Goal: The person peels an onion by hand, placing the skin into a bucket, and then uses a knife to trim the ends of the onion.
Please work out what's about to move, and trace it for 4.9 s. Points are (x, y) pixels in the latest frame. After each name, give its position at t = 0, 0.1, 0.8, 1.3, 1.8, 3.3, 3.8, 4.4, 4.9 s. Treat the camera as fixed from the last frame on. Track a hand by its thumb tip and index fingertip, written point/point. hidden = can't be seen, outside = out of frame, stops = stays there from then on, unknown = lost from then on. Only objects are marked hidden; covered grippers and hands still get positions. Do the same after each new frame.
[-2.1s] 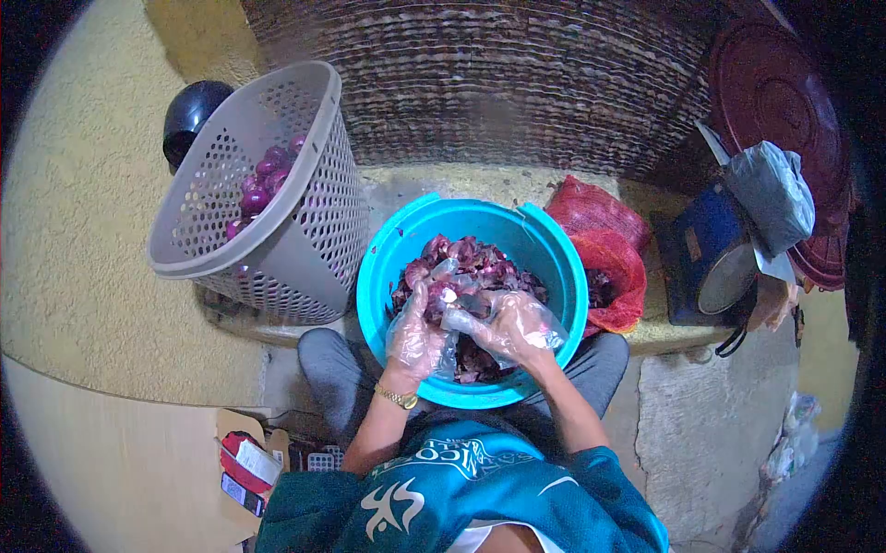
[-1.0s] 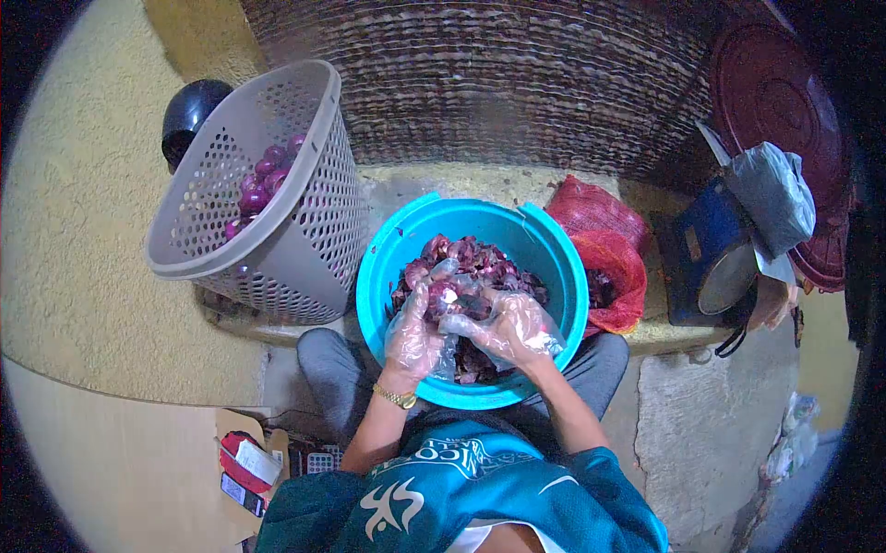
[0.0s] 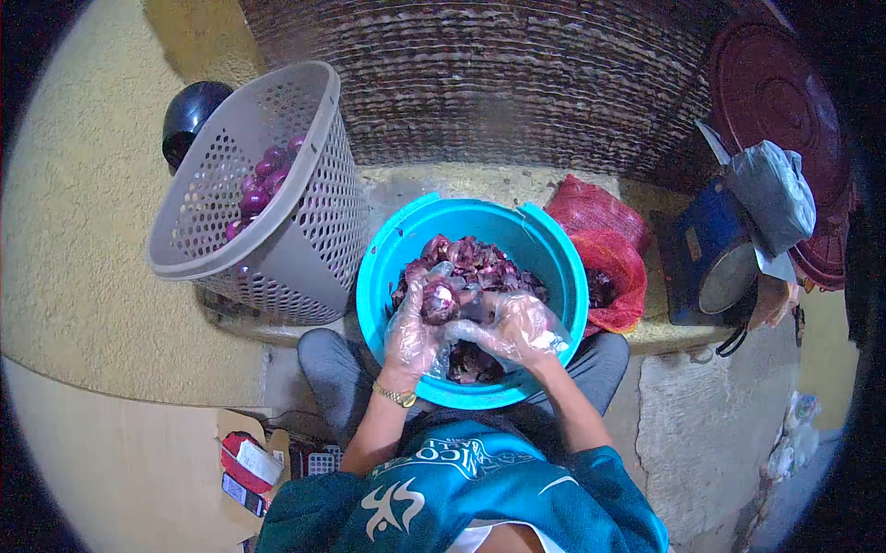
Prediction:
small knife: (482, 311) (478, 305) (488, 305) (481, 309) (477, 313) (484, 321) (477, 301) (480, 311) (500, 311)
left hand: (414, 284)/(444, 272) (415, 284)/(443, 273) (405, 280)/(435, 272) (419, 283)/(449, 282) (425, 283)/(457, 295) (411, 277)/(431, 271) (423, 282)/(451, 282) (428, 282)/(452, 280) (405, 280)/(429, 274)
right hand: (452, 332)/(476, 312) (451, 328)/(481, 305) (475, 319)/(496, 302) (468, 333)/(489, 297) (463, 337)/(471, 297) (460, 343)/(483, 325) (452, 333)/(488, 306) (455, 324)/(480, 320) (476, 326)/(498, 311)

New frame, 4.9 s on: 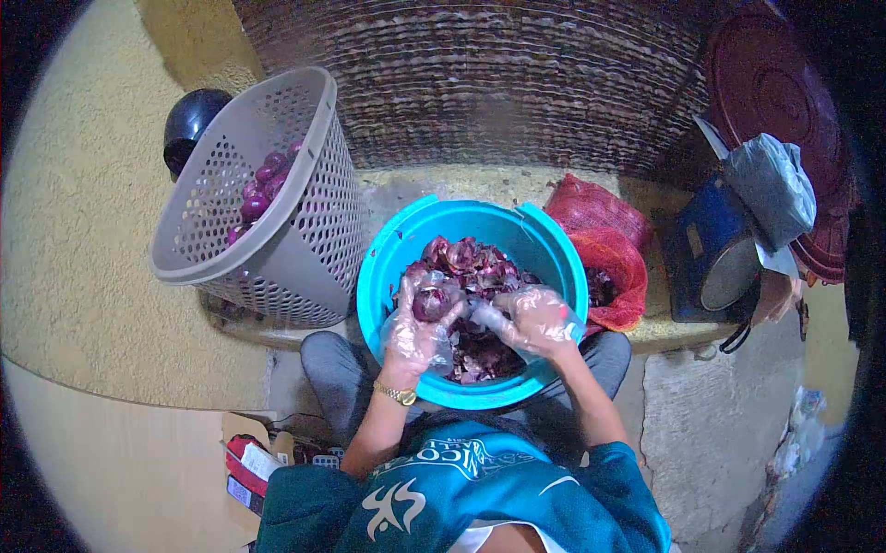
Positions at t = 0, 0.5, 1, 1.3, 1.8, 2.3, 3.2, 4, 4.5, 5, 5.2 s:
small knife: (498, 311) (477, 307) (471, 307) (472, 307) (475, 309) (478, 322) (482, 308) stops
left hand: (404, 282)/(427, 275) (412, 292)/(431, 284) (399, 286)/(427, 285) (399, 288)/(429, 285) (400, 287)/(430, 284) (402, 283)/(432, 278) (414, 284)/(444, 278) (455, 312)/(441, 282) (452, 306)/(419, 276) (432, 296)/(425, 278) (418, 287)/(436, 275)
right hand: (474, 326)/(496, 311) (454, 332)/(488, 307) (441, 330)/(480, 315) (441, 329)/(477, 312) (445, 321)/(471, 314) (456, 334)/(476, 328) (458, 327)/(479, 311) (463, 334)/(497, 312) (447, 335)/(481, 310) (449, 330)/(481, 311) (452, 326)/(480, 321)

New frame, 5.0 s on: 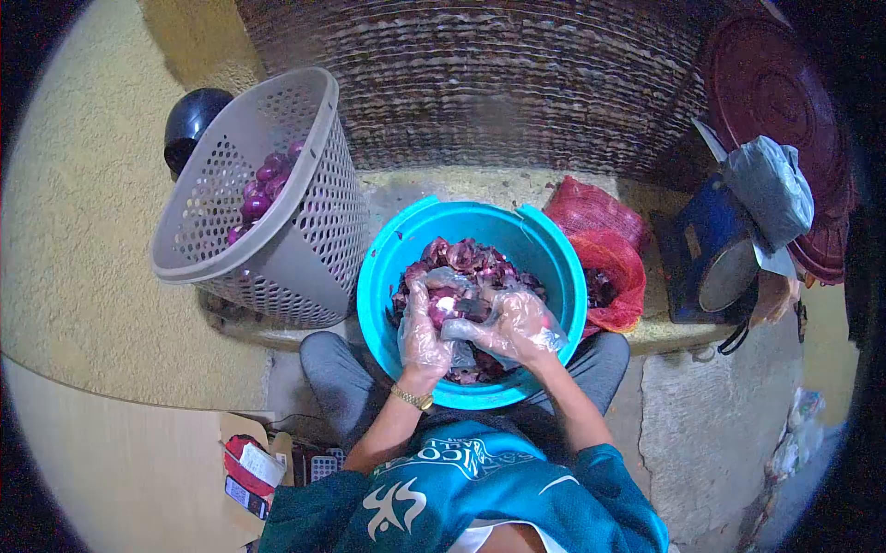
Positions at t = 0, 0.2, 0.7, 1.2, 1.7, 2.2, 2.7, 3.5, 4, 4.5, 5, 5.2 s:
left hand: (432, 297)/(425, 278) (418, 287)/(436, 276) (409, 287)/(437, 280) (412, 291)/(435, 283) (406, 285)/(437, 279) (418, 288)/(446, 278) (417, 285)/(442, 276) (418, 288)/(447, 280) (423, 289)/(445, 278) (404, 290)/(424, 278) (418, 293)/(444, 282) (418, 289)/(444, 279)
right hand: (450, 330)/(481, 311) (453, 326)/(480, 321) (459, 332)/(490, 313) (445, 328)/(473, 311) (450, 334)/(473, 332) (453, 333)/(488, 309) (457, 332)/(483, 324) (454, 333)/(487, 312) (461, 332)/(482, 326) (465, 341)/(490, 313) (450, 334)/(484, 309) (452, 325)/(474, 307)

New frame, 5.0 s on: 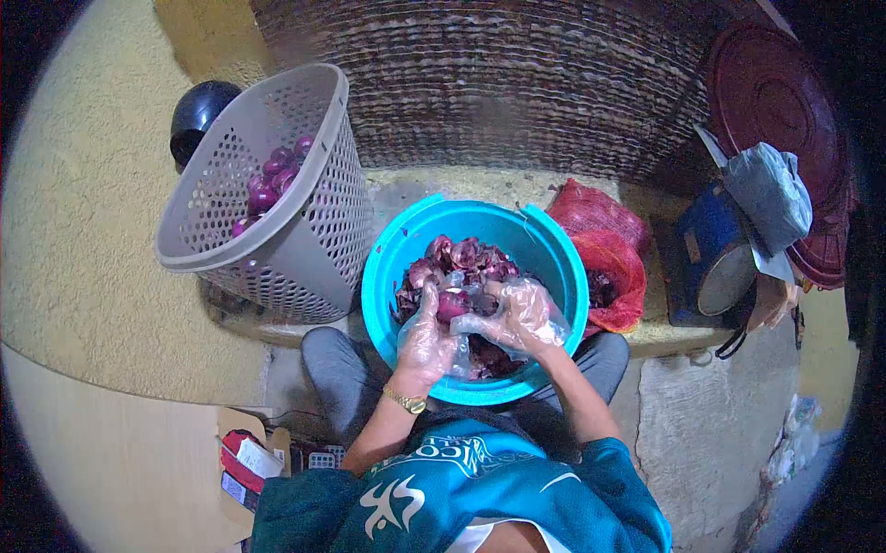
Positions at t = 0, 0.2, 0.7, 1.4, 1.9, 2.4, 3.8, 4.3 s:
red onion: (451, 306) (453, 305) (426, 305) (439, 310) (446, 311) (447, 307) stops
left hand: (425, 287)/(450, 277) (425, 283)/(450, 274) (406, 285)/(428, 274) (422, 299)/(429, 286) (419, 286)/(441, 277) (438, 292)/(442, 278) (424, 280)/(448, 273) (423, 280)/(449, 275)
right hand: (456, 328)/(489, 305) (458, 320)/(479, 302) (495, 304)/(502, 308) (462, 336)/(492, 311) (451, 336)/(478, 310) (455, 330)/(481, 324) (456, 326)/(493, 311) (458, 322)/(481, 324)

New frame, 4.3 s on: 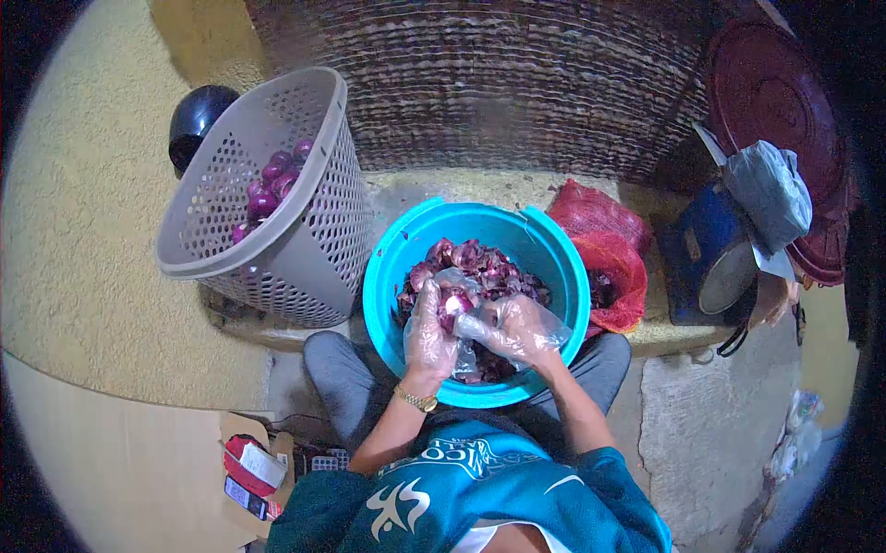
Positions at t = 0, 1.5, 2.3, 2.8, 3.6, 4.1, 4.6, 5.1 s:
left hand: (424, 285)/(450, 279) (425, 286)/(452, 275) (411, 288)/(439, 279) (411, 292)/(438, 280) (419, 292)/(443, 280) (404, 284)/(437, 275) (422, 291)/(443, 280) (421, 290)/(444, 278)
right hand: (460, 326)/(482, 328) (471, 323)/(479, 306) (469, 334)/(501, 312) (449, 333)/(486, 312) (458, 320)/(475, 321) (466, 339)/(486, 326) (454, 334)/(482, 294) (460, 323)/(483, 322)

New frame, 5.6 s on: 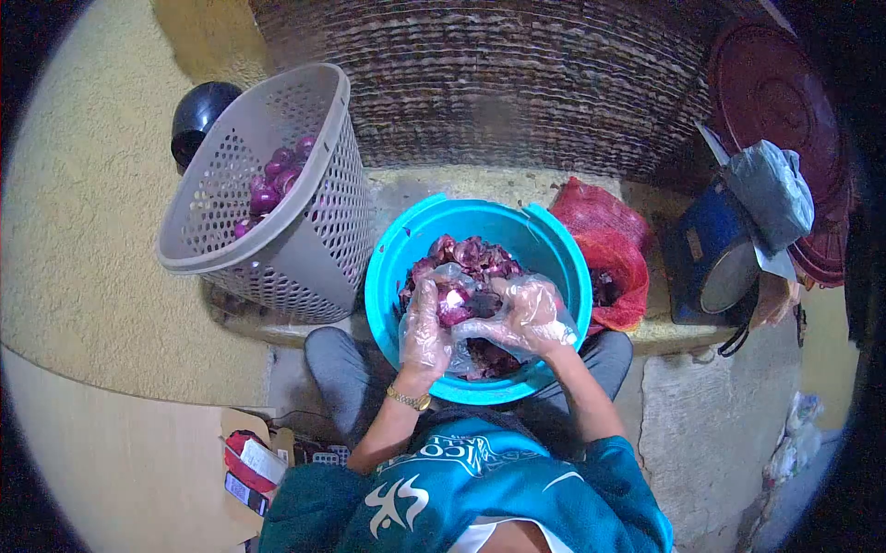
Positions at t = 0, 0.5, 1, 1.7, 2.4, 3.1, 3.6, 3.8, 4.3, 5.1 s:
red onion: (453, 304) (453, 304) (456, 306) (449, 302) (464, 307) (467, 306) (470, 308) (470, 308) (469, 309) (460, 308)
small knife: (487, 303) (485, 302) (488, 309) (506, 310) (490, 300) (495, 310) (497, 304) (496, 304) (498, 308) (510, 314)
left hand: (422, 282)/(449, 275) (426, 283)/(452, 276) (430, 284)/(457, 277) (420, 280)/(446, 272) (441, 285)/(468, 277) (443, 286)/(471, 280) (448, 286)/(478, 278) (446, 286)/(478, 275) (447, 286)/(476, 280) (438, 286)/(463, 278)
right hand: (461, 337)/(494, 301) (460, 327)/(492, 306) (465, 320)/(478, 312) (485, 331)/(517, 313) (471, 334)/(495, 295) (473, 333)/(495, 309) (475, 330)/(501, 298) (476, 329)/(499, 303) (478, 325)/(495, 306) (488, 338)/(513, 314)

